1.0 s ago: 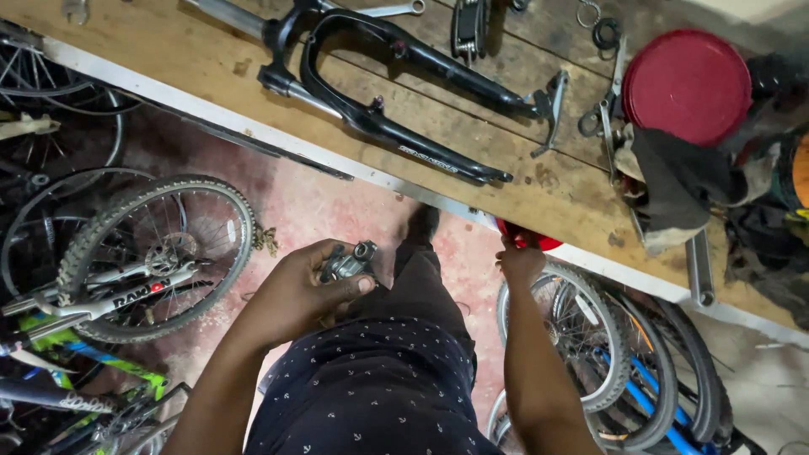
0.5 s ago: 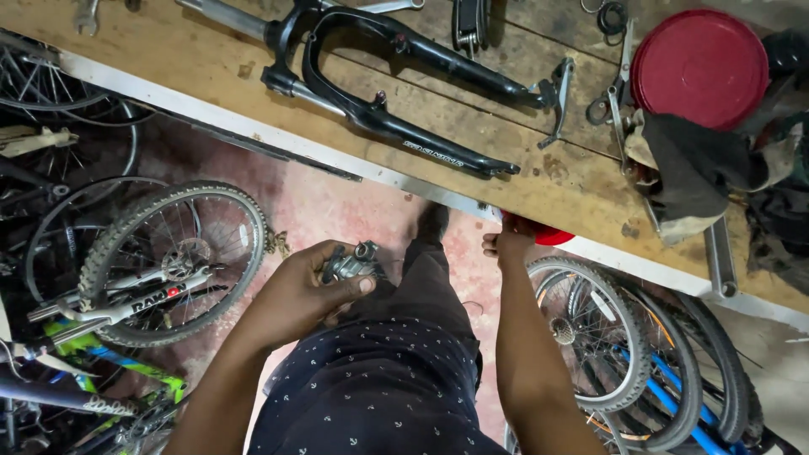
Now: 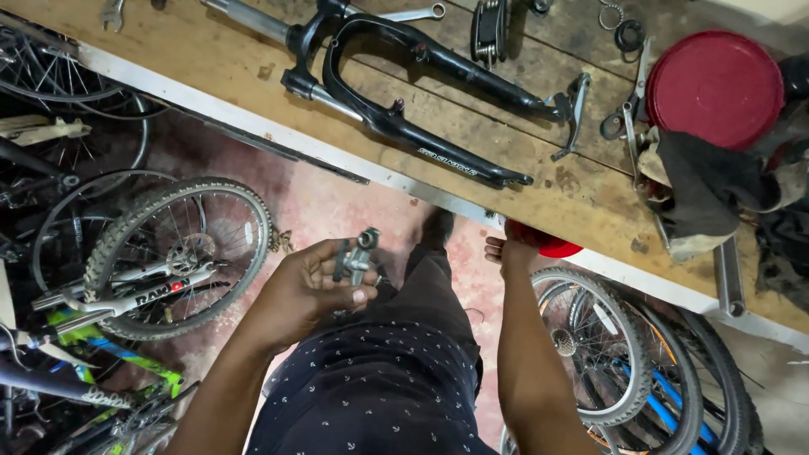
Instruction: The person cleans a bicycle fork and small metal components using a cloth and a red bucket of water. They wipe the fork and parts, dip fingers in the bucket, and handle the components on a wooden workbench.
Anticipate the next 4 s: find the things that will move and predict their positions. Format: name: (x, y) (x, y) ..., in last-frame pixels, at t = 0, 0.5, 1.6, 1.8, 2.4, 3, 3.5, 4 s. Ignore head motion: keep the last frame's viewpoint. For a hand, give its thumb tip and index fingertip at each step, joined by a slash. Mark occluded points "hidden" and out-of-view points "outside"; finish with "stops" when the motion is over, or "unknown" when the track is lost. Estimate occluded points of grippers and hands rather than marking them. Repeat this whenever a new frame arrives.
small metal brake arm with pad: (358, 259) (380, 262) (396, 281) (407, 279) (407, 275) (501, 180) (554, 149) (533, 142)
left hand: (368, 298)/(368, 249) (388, 300)/(390, 259) (403, 316)/(404, 278) (414, 315)/(415, 278) (407, 300)/(416, 261) (510, 212)/(504, 165) (564, 173)/(548, 128) (536, 166)/(542, 125)
right hand: (507, 225)/(506, 232) (497, 240)/(507, 249) (530, 229)/(525, 234) (528, 234)/(521, 237) (511, 268)/(497, 245) (542, 197)/(529, 156) (577, 167)/(580, 119) (566, 150)/(552, 135)

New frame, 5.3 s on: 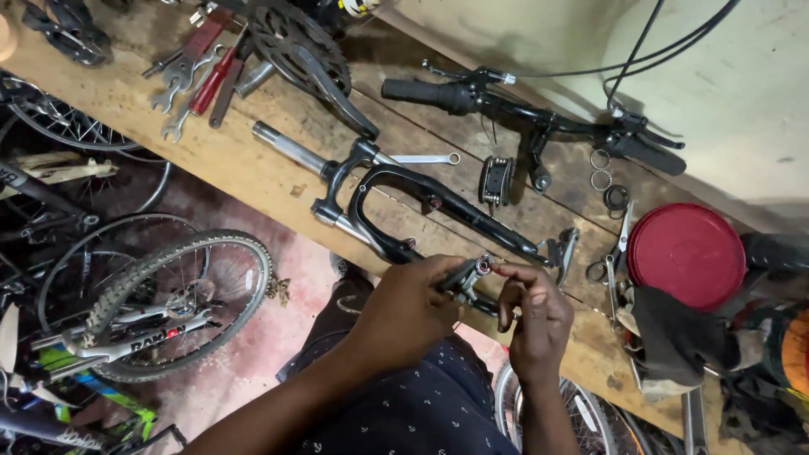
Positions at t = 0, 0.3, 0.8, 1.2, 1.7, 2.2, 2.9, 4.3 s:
small metal brake arm with pad: (469, 278) (480, 278) (489, 280) (495, 287) (491, 290) (496, 292) (495, 295) (490, 299)
left hand: (464, 309)/(467, 256) (474, 309)/(477, 264) (492, 311)/(487, 280) (500, 320)/(493, 283) (504, 321)/(492, 280) (498, 318)/(498, 278) (496, 311)/(497, 283) (492, 308)/(484, 284)
right hand: (535, 286)/(496, 272) (547, 301)/(528, 276) (531, 330)/(553, 294) (515, 341)/(547, 311) (505, 344)/(539, 317) (522, 342)/(552, 307) (504, 311)/(559, 282) (515, 324)/(565, 292)

